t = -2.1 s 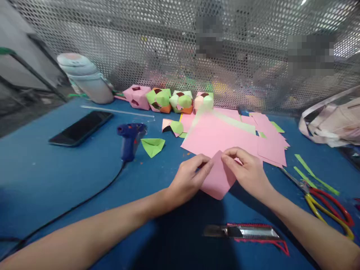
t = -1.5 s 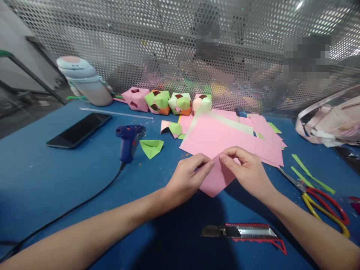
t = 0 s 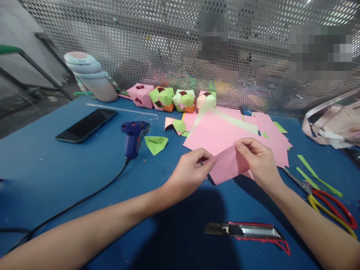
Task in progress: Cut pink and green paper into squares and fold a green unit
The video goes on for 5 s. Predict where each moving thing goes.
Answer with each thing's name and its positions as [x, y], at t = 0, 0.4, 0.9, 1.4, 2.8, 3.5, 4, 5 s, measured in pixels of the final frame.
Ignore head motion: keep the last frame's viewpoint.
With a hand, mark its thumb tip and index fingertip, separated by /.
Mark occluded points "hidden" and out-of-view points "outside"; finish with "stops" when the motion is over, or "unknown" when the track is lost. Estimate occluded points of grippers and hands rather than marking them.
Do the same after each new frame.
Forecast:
small folded pink paper: [228, 165] [227, 165] [227, 172] [223, 178] [219, 184] [218, 177] [219, 190] [219, 178]
left hand: [216, 160]/[214, 165] [214, 161]/[212, 164] [222, 161]/[218, 169] [214, 164]/[209, 170] [205, 174]/[210, 166] [206, 174]/[210, 166] [206, 177]/[211, 167] [205, 174]/[211, 166]
right hand: [237, 144]/[234, 146] [236, 147]/[234, 149] [234, 149]/[230, 151] [221, 153]/[218, 156] [224, 175]/[215, 171] [230, 205]/[214, 205] [212, 187]/[199, 190] [248, 237]/[225, 208]

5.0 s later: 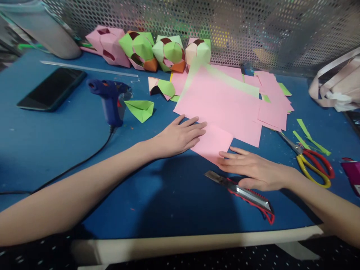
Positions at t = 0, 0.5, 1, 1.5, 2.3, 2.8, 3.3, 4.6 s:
left hand: [199, 140]/[205, 133] [199, 140]/[205, 133] [199, 140]/[205, 133] [205, 144]/[212, 139] [232, 190]/[227, 168] [231, 195]/[225, 173] [232, 198]/[224, 178] unknown
right hand: [238, 189]/[218, 168] [238, 186]/[220, 178] [229, 161]/[232, 138] [228, 157]/[226, 140] [227, 167]/[227, 144] [230, 167]/[225, 151] [228, 174]/[224, 158] [231, 171]/[223, 153]

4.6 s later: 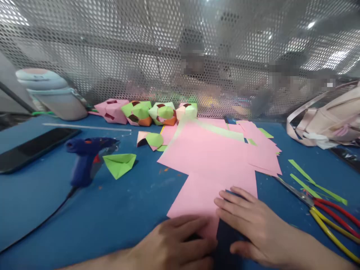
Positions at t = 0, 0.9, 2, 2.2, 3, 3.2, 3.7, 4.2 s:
red utility knife: hidden outside [243, 185] [243, 187] [248, 197] [248, 198] [247, 200] [246, 204]
right hand: [229, 252]/[216, 215] outside [249, 193]/[245, 185] [248, 193]/[243, 184] [254, 203]/[241, 193] [255, 205]/[241, 194] [255, 207]/[242, 197] [255, 215]/[241, 202]

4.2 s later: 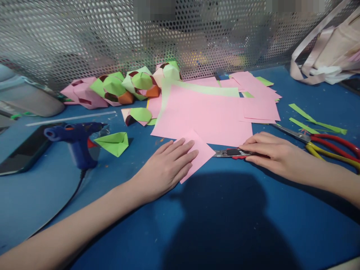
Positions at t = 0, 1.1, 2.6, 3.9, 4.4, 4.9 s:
small folded pink paper: [198, 152] [199, 152] [198, 153] [198, 154] [199, 152] [197, 160]
red utility knife: [243, 154] [243, 162] [231, 177] [218, 196] [224, 197] [224, 197]
right hand: [250, 159]/[237, 152] [250, 169]/[239, 161] [239, 185]/[226, 177] [232, 201]/[220, 193] [220, 148]/[213, 142] [202, 149]/[194, 129]

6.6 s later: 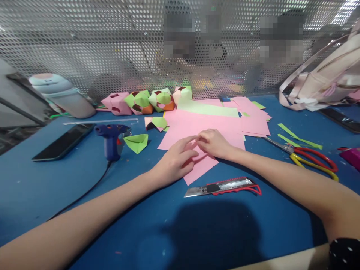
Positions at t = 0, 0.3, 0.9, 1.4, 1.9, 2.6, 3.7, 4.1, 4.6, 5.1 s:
small folded pink paper: [201, 164] [203, 165] [213, 167] [201, 154] [257, 122] [255, 124] [252, 124] stops
large pink paper sheet: [202, 126] [202, 126] [202, 126] [202, 126] [202, 126] [202, 126] [210, 139] [203, 137] [180, 133] [195, 138]
large pale green paper sheet: [206, 110] [206, 110] [206, 110] [206, 110] [206, 110] [206, 110] [206, 110] [206, 110] [236, 134] [176, 108]
left hand: [191, 159]/[199, 154] [191, 155]/[190, 134] [195, 154]/[189, 158] [191, 147]/[191, 146] [178, 138]/[176, 134] [183, 143]/[176, 133] [185, 145]/[179, 132] [176, 139]/[170, 126] [155, 126]/[157, 119] [170, 135]/[172, 130]
right hand: [198, 142]/[196, 144] [195, 140]/[193, 141] [194, 140]/[198, 144] [203, 137]/[205, 138] [262, 116]/[258, 113] [257, 116]/[251, 115] [214, 128]/[219, 126] [210, 121]/[214, 121] [201, 111]/[204, 114] [208, 111]/[210, 112]

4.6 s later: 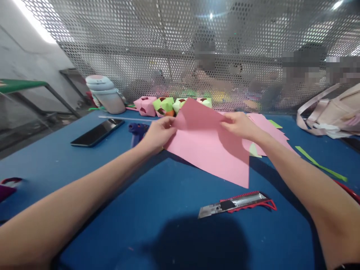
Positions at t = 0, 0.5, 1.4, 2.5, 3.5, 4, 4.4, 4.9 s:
large pink paper sheet: [211, 143] [224, 148] [226, 163] [228, 162] [236, 162] stops
large pale green paper sheet: [254, 150] [198, 117] [219, 131] stops
left hand: [179, 131]/[181, 125] [189, 141]/[191, 137] [185, 156]/[190, 152] [183, 150]/[185, 149] stops
right hand: [223, 123]/[224, 127] [228, 124]/[230, 125] [235, 168]/[225, 168] [236, 173]/[227, 176] [233, 179]/[232, 182] unknown

